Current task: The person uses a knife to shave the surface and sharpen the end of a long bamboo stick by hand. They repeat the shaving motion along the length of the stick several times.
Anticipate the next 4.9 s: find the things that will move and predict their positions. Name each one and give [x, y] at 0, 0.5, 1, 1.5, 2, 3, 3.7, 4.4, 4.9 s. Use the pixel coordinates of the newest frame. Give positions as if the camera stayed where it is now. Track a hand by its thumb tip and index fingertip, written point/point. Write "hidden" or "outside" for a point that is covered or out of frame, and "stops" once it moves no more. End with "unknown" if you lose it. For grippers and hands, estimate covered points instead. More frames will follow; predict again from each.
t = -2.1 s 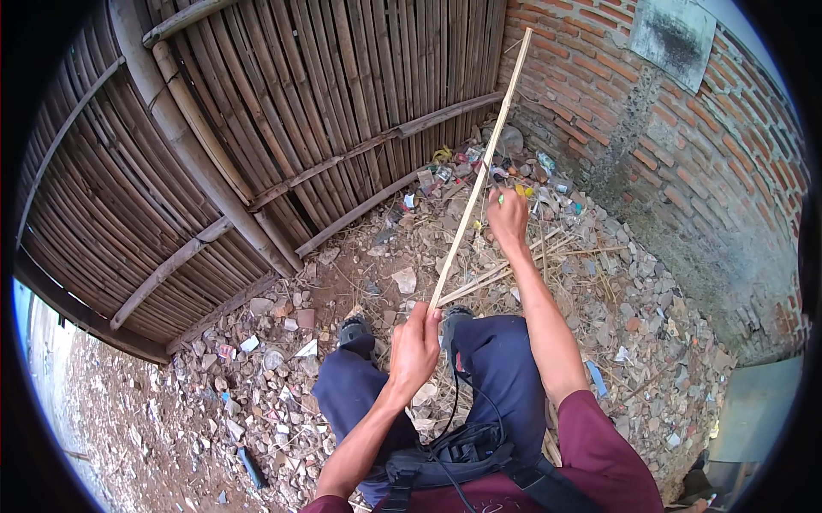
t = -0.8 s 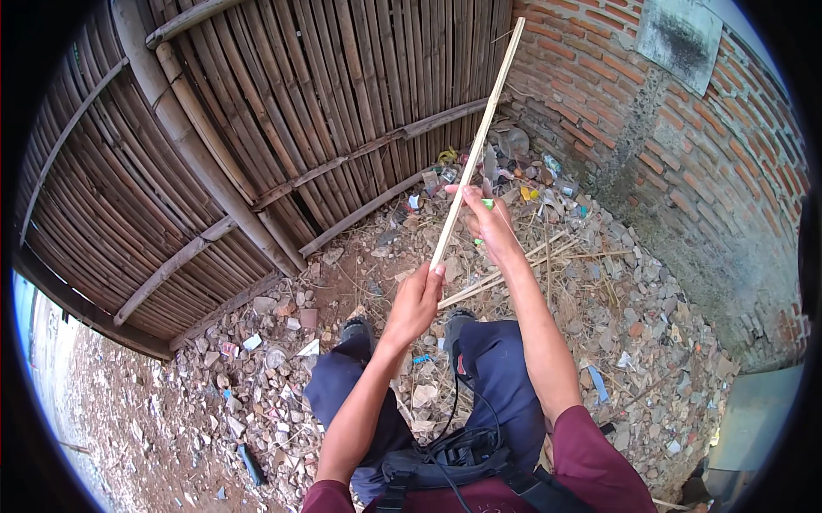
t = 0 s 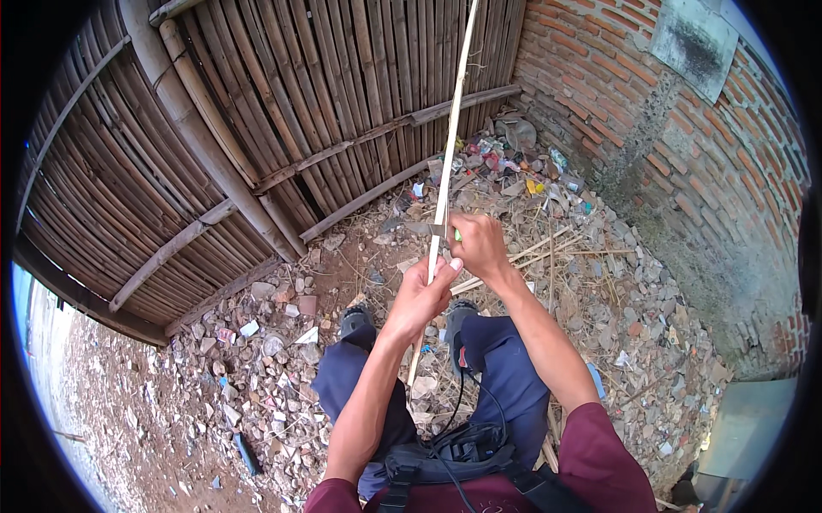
long bamboo stick: [444, 187] [451, 196] [484, 198] [477, 192] [455, 192] [444, 196] [470, 221] [478, 201] [465, 192]
knife with green handle: [450, 233] [454, 232] [503, 180] [513, 196] [453, 240] [444, 229] [520, 183] [502, 193] [480, 199]
left hand: [457, 260]/[445, 277] [465, 273]/[441, 288] [473, 300]/[449, 312] [446, 284]/[447, 308] [443, 270]/[450, 291] [437, 271]/[438, 280] [442, 322]/[442, 335] [449, 290]/[454, 308] [453, 253]/[455, 266]
right hand: [453, 229]/[450, 228] [450, 220]/[456, 226] [496, 183]/[491, 188] [501, 204]/[494, 210] [458, 237]/[454, 235] [441, 219]/[440, 226] [515, 185]/[505, 193] [482, 200]/[462, 206] [465, 212]/[446, 214]

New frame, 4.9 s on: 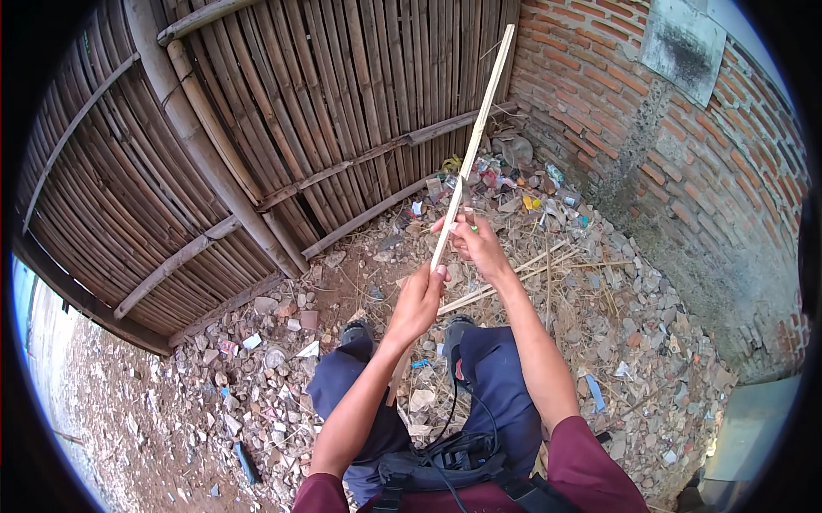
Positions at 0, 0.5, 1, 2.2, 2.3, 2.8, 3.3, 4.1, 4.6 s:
long bamboo stick: [453, 209] [434, 216] [436, 219] [454, 233] [453, 227] [443, 228] [445, 260] [430, 270] [449, 261]
knife with green handle: [467, 215] [441, 242] [439, 245] [468, 221] [459, 231] [448, 237] [473, 202] [466, 203] [484, 204]
left hand: [442, 267]/[445, 279] [428, 264]/[431, 277] [429, 267]/[429, 282] [438, 273]/[444, 292] [438, 268]/[445, 287] [435, 274]/[438, 296] [433, 311]/[433, 330] [416, 323]/[411, 337] [422, 321]/[416, 332]
right hand: [453, 228]/[435, 230] [446, 244]/[441, 245] [444, 242]/[441, 240] [471, 217]/[466, 217] [461, 223]/[457, 222] [447, 227]/[447, 234] [473, 206]/[470, 203] [471, 211]/[471, 202] [470, 203]/[468, 214]

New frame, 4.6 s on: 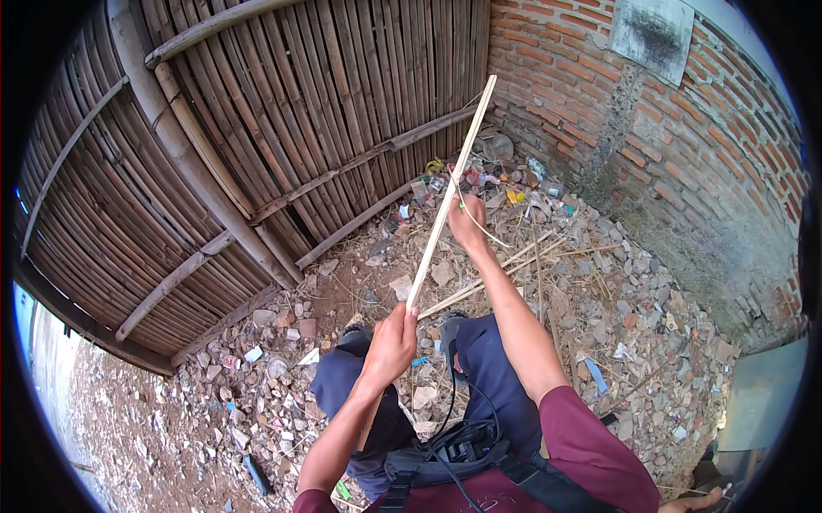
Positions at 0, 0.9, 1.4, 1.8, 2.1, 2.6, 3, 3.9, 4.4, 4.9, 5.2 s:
long bamboo stick: [429, 253] [444, 256] [389, 246] [416, 225] [421, 221] [410, 221] [416, 216] [421, 221] [419, 239] stops
knife with green handle: [460, 199] [516, 201] [473, 189] [458, 199] [466, 195] [427, 226] [412, 240] [429, 207] [449, 198] [433, 214] [428, 218]
left hand: [409, 311]/[405, 323] [397, 350]/[394, 363] [368, 314]/[371, 336] [382, 312]/[373, 324] [389, 291]/[382, 292] [397, 267]/[392, 273] [403, 263]/[398, 271] [402, 283]/[398, 290] [394, 307]/[393, 315] [397, 304]/[390, 313] [395, 312]/[391, 318]
right hand: [446, 199]/[446, 210] [507, 203]/[510, 207] [450, 184]/[436, 191] [427, 202]/[416, 203] [433, 196]/[421, 197] [427, 233]/[420, 237] [419, 239]/[415, 237] [434, 200]/[431, 207] [439, 217]/[434, 221] [435, 217]/[433, 226] [427, 211]/[429, 223]

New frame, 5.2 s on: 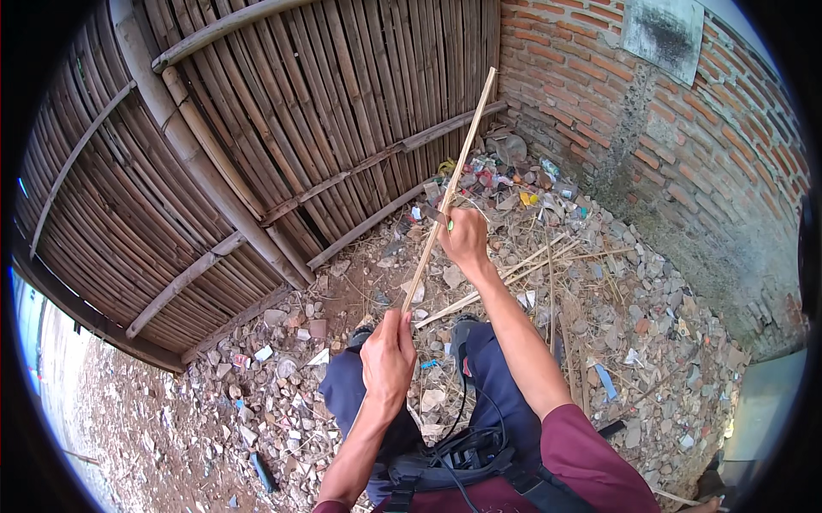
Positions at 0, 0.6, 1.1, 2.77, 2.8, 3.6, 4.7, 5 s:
knife with green handle: [443, 221] [471, 198] [490, 196] [446, 213] [447, 213] [469, 200] [473, 200] [480, 201]
left hand: [407, 316]/[402, 322] [413, 331]/[406, 342] [392, 328]/[395, 343] [402, 315]/[403, 329] [402, 314]/[403, 329] [418, 333]/[413, 343] [391, 330]/[410, 353] [385, 328]/[412, 349]
right hand: [442, 214]/[445, 226] [481, 193]/[475, 198] [474, 204]/[462, 204] [447, 213]/[446, 215] [447, 213]/[446, 215] [477, 192]/[471, 205] [445, 201]/[425, 200] [451, 202]/[429, 199]

